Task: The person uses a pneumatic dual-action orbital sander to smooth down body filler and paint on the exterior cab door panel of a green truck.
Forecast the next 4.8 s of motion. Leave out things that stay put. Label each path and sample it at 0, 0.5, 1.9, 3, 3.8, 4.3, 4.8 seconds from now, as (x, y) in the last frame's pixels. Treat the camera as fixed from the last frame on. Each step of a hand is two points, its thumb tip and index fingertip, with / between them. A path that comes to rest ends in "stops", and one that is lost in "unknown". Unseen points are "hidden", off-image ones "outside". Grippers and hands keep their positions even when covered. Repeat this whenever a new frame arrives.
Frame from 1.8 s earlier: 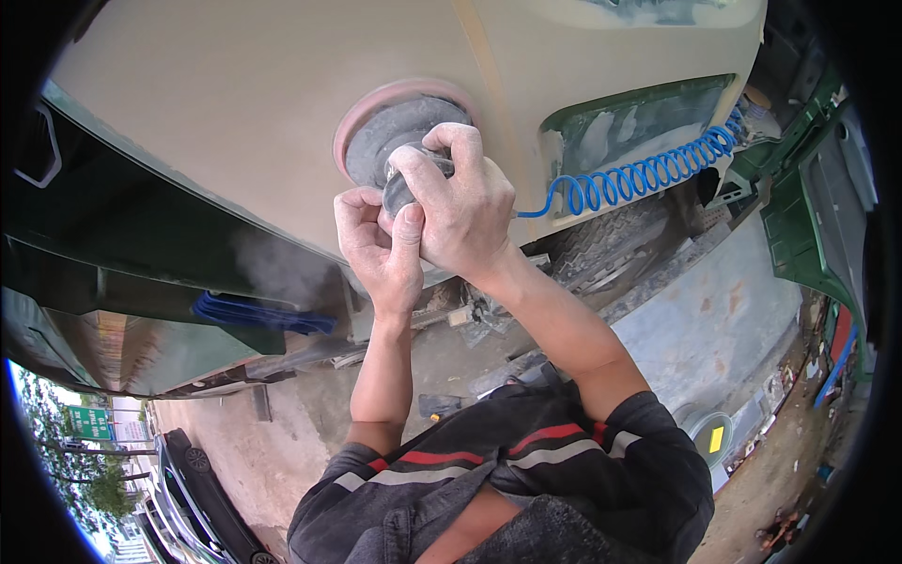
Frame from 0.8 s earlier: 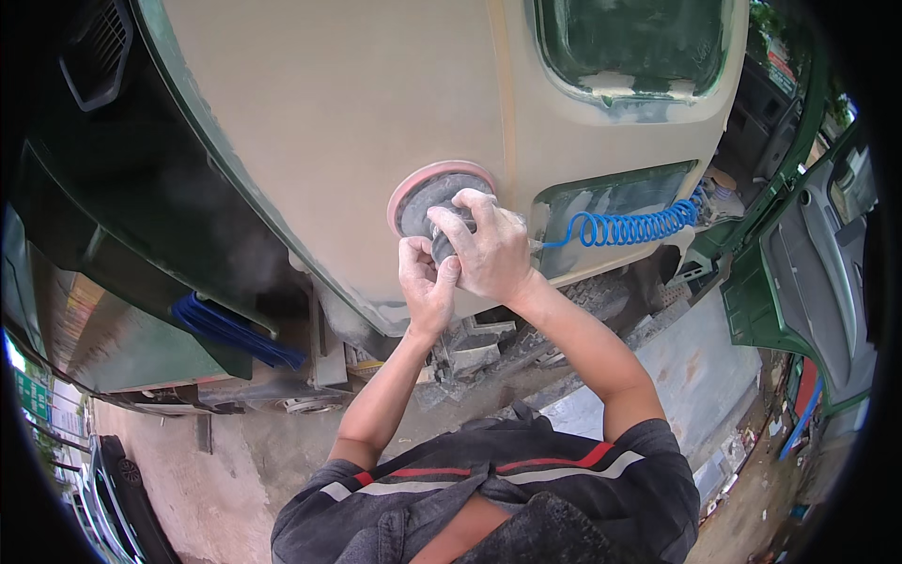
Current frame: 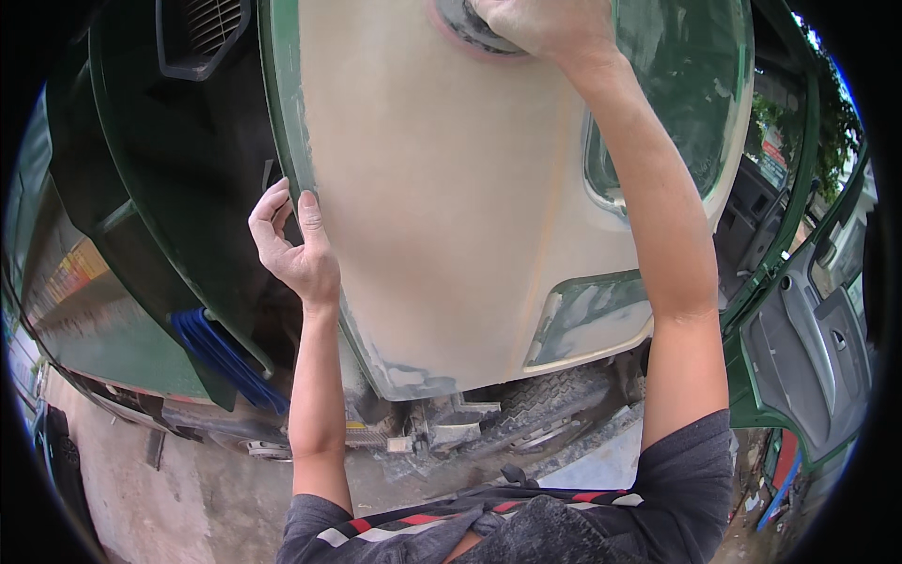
orbital sander with pink pad: (486, 14) (491, 74) outside (510, 204) (519, 130) (514, 214) hidden
blue coiled air hose: hidden hidden (655, 145) (646, 274) (640, 247) (625, 289) (654, 155)
left hand: (326, 190)/(307, 183) (314, 192)/(319, 191) (322, 202)/(330, 222) (322, 203)/(335, 219) (314, 202)/(327, 222) (320, 199)/(332, 218) (311, 202)/(327, 217)
right hand: (505, 9)/outside (512, 50)/(533, 12) outside (506, 221)/(519, 198) (516, 139)/(539, 110) (513, 229)/(529, 213) outside

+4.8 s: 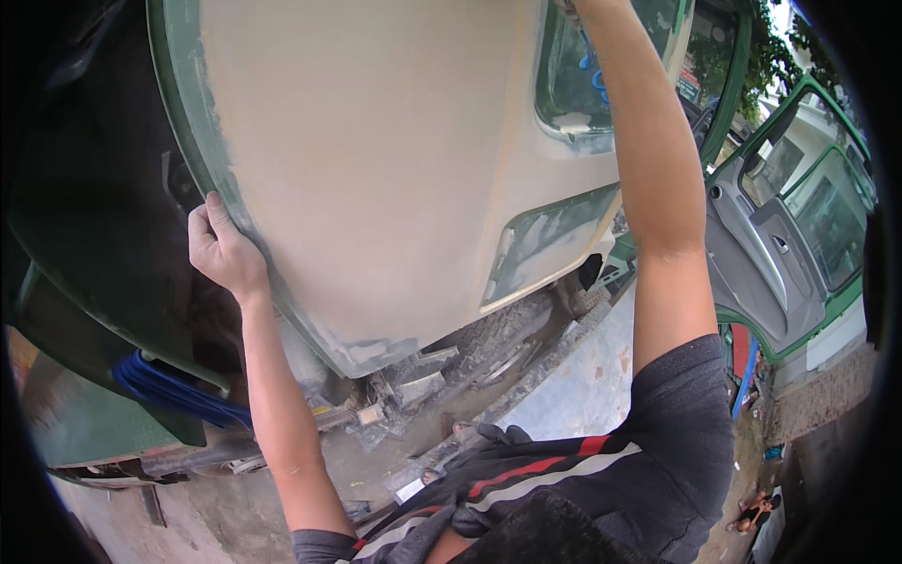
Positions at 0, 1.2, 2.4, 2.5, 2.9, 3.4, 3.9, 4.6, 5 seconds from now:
orbital sander with pink pad: hidden hidden hidden hidden (424, 265) (397, 9) (382, 49) (383, 79) (398, 191)
blue coiled air hose: (598, 78) hidden hidden hidden (576, 250) (583, 223) (591, 182) (601, 208) (587, 239)
left hand: (199, 203)/(220, 215) (206, 193)/(226, 212) stops

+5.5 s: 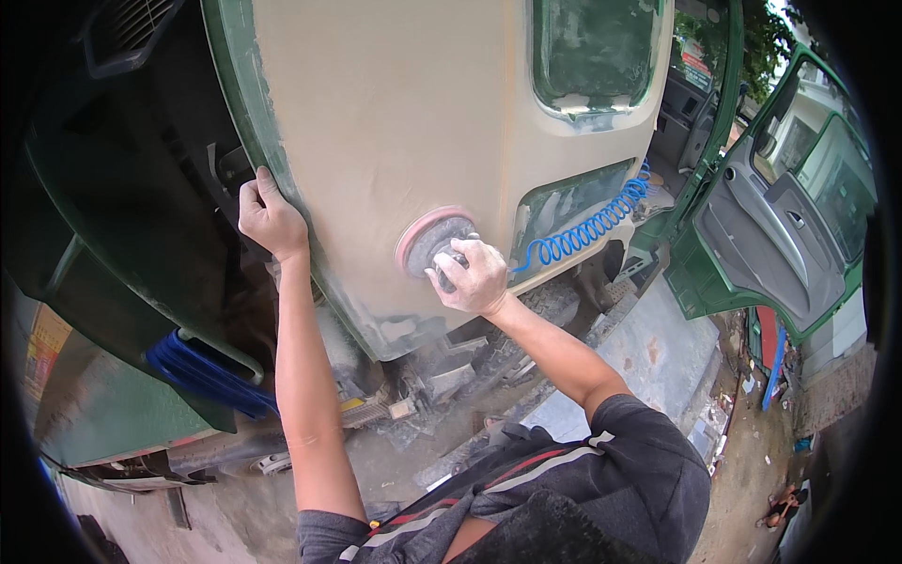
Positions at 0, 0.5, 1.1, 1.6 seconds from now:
orbital sander with pink pad: (441, 250) (373, 3) (438, 210) outside
blue coiled air hose: (589, 231) (588, 222) (587, 209) hidden
right hand: (433, 263)/(438, 254) outside (428, 217)/(440, 204) outside

